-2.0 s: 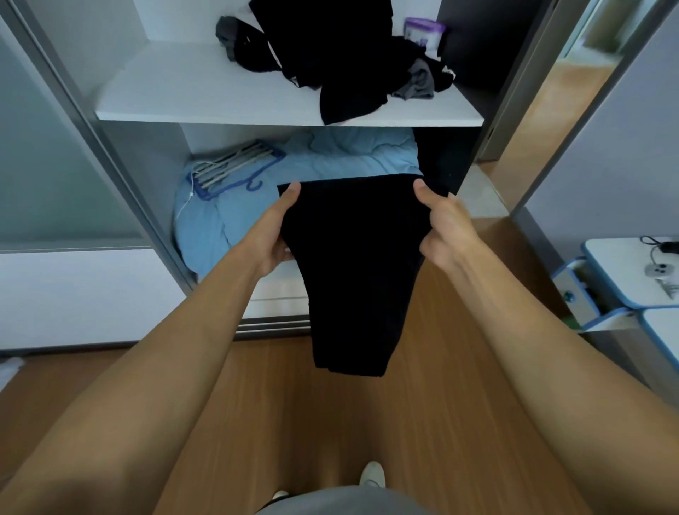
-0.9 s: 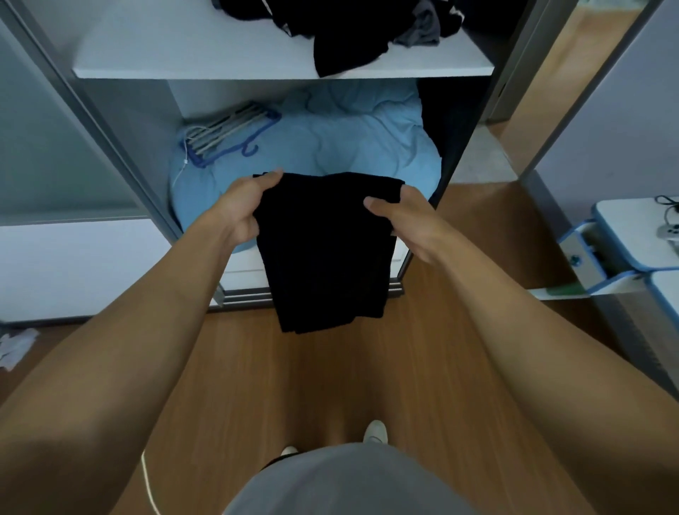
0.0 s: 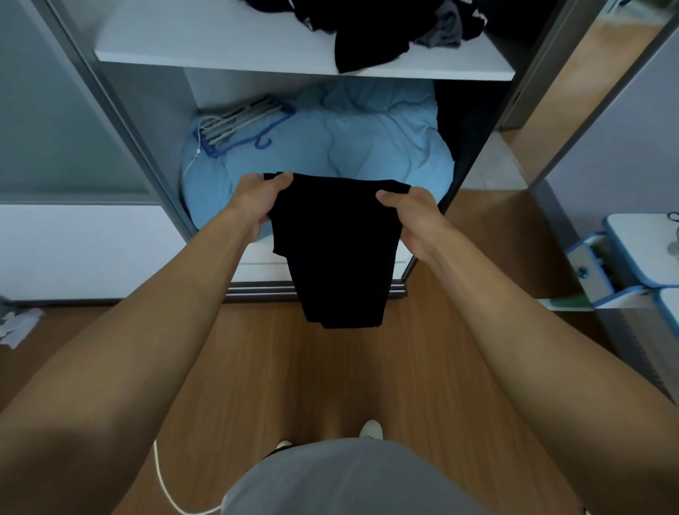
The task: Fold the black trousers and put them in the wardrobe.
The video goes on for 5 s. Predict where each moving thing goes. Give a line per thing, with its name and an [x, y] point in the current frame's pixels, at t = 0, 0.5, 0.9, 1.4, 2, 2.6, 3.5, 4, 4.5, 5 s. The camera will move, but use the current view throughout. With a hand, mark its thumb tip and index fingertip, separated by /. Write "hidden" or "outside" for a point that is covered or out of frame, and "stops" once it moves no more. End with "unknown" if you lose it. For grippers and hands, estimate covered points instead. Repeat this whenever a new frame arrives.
plain black trousers: [339, 246] [344, 246] [347, 233] [376, 215] [358, 193] [354, 184] [307, 252] [274, 251] [254, 241] [236, 204]
left hand: [290, 176]/[294, 185] [303, 205]/[299, 171] [311, 173]/[308, 163] [329, 165]/[325, 152] [286, 169]/[293, 177] [328, 169]/[334, 170] [284, 233]/[257, 175] [256, 201]/[240, 163] [220, 238]/[207, 181] [215, 194]/[207, 177]
right hand: [375, 196]/[369, 195] [388, 198]/[423, 171] [415, 174]/[408, 168] [422, 137]/[416, 125] [407, 122]/[406, 119] [449, 107]/[419, 118] [352, 188]/[351, 194] [327, 249]/[328, 207] [293, 208]/[318, 209] [287, 158]/[322, 140]

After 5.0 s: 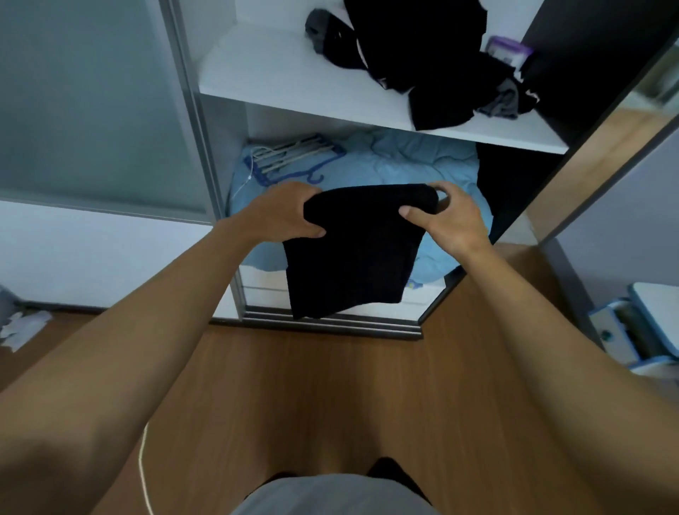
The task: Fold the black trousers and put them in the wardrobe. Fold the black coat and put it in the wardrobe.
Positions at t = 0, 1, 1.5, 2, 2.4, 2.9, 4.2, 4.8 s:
plain black trousers: [355, 246] [318, 38] [295, 84] [272, 71] [267, 66] [252, 67] stops
black trousers with pale waistband lining: [422, 45] [422, 45] [422, 45] [422, 45] [422, 45] [422, 45] [414, 99] [394, 125]
left hand: [323, 232]/[316, 215] [264, 61]/[279, 43] [256, 60]/[258, 68] [256, 64]/[230, 50] [245, 64]/[225, 32] [376, 53]/[373, 70] [441, 52]/[431, 63] [419, 69]/[416, 82]
right hand: [400, 208]/[424, 194] [342, 62]/[337, 62] [334, 60]/[333, 62] [298, 63]/[302, 56] [290, 63]/[295, 57] [450, 66]/[441, 63] [418, 86]/[433, 88] [417, 41]/[405, 50]

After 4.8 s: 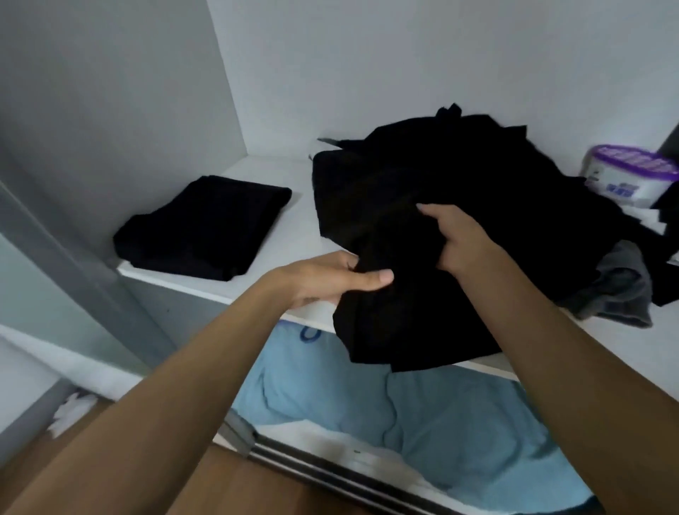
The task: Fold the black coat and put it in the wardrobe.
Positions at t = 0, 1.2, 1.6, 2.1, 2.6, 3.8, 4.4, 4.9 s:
black trousers with pale waistband lining: [414, 281] outside outside outside outside outside outside outside
left hand: [391, 272]/[392, 284] outside outside outside outside outside outside outside
right hand: [409, 205]/[397, 212] outside outside outside outside outside outside outside

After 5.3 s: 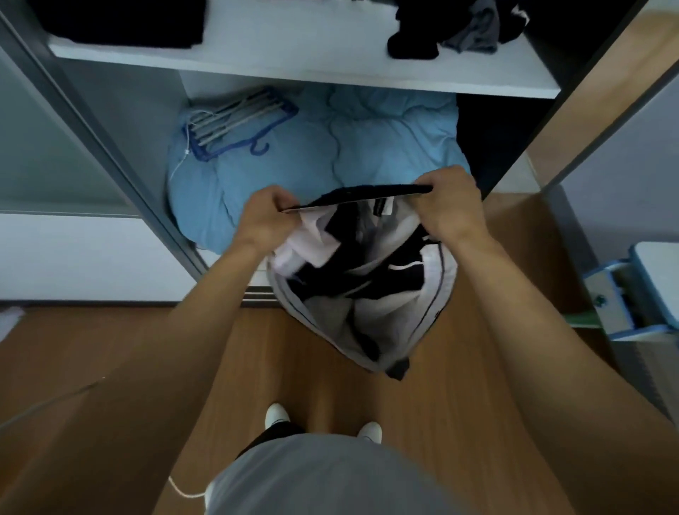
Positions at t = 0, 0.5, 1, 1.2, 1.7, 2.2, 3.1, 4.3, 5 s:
black trousers with pale waistband lining: [361, 271] [354, 284] [346, 266] [332, 269] [345, 289] [357, 291] [319, 273] [362, 288] [345, 248]
left hand: [294, 219]/[297, 209] [315, 253]/[313, 238] [263, 166]/[271, 185] [253, 162]/[260, 183] [334, 225]/[340, 236] [324, 200]/[331, 200] [244, 199]/[252, 213] [337, 243]/[340, 226] [334, 202]/[332, 185]
right hand: [409, 194]/[410, 209] [408, 188]/[430, 201] [416, 228]/[425, 232] [409, 249]/[416, 257] [354, 224]/[359, 236] [349, 249]/[348, 215] [354, 257]/[359, 249] [364, 217]/[377, 206] [391, 210]/[396, 181]

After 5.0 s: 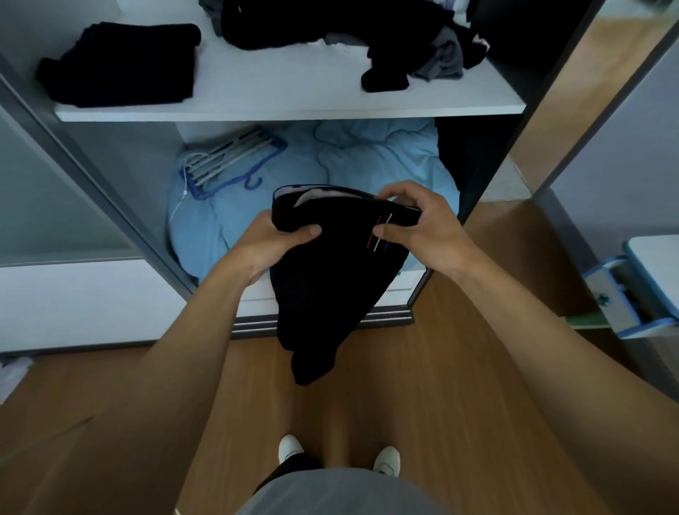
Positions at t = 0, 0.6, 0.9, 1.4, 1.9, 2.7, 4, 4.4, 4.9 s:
black trousers with pale waistband lining: [334, 271] [344, 275] [347, 280] [345, 299] [357, 309] [358, 312] [324, 309] [321, 316] [323, 289]
left hand: [320, 229]/[317, 214] [322, 230]/[320, 221] [313, 211]/[324, 220] [303, 223]/[327, 234] [313, 261]/[322, 265] [324, 261]/[337, 271] [293, 266]/[300, 267] [288, 266]/[296, 270] [281, 244]/[292, 246]
right hand: [374, 231]/[375, 204] [377, 228]/[372, 224] [396, 232]/[380, 237] [409, 263]/[392, 255] [435, 243]/[407, 247] [397, 281]/[392, 277] [358, 268]/[350, 272] [353, 262]/[346, 269] [363, 249]/[351, 252]

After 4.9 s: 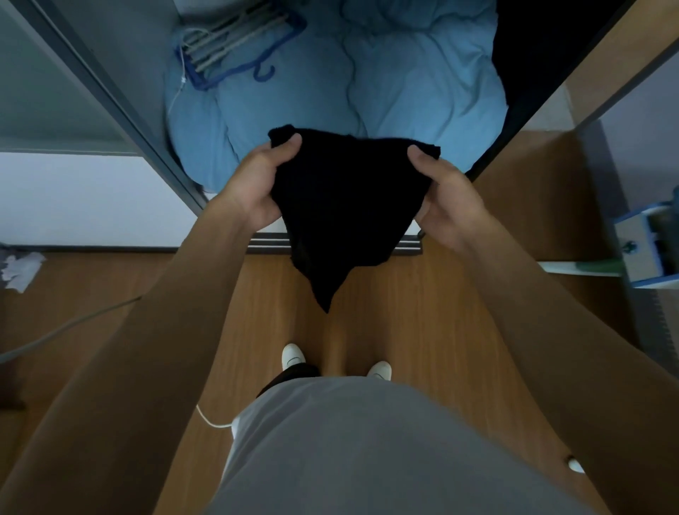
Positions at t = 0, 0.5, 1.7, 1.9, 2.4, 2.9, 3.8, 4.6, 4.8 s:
black trousers with pale waistband lining: [348, 202] [354, 199] [353, 86] [352, 85] [353, 89] [355, 151] [388, 149] [390, 166] [395, 168]
left hand: [303, 141]/[315, 146] [298, 126]/[310, 128] outside outside outside [308, 15]/[324, 32] [316, 152]/[320, 141] [311, 99]/[344, 109] [340, 135]/[346, 131]
right hand: [402, 156]/[386, 160] [403, 151]/[386, 156] [345, 195]/[361, 161] [337, 196]/[346, 173] [388, 154]/[405, 144] [437, 47]/[390, 74] [433, 61]/[406, 70] [453, 79]/[423, 81] [460, 79]/[431, 81]

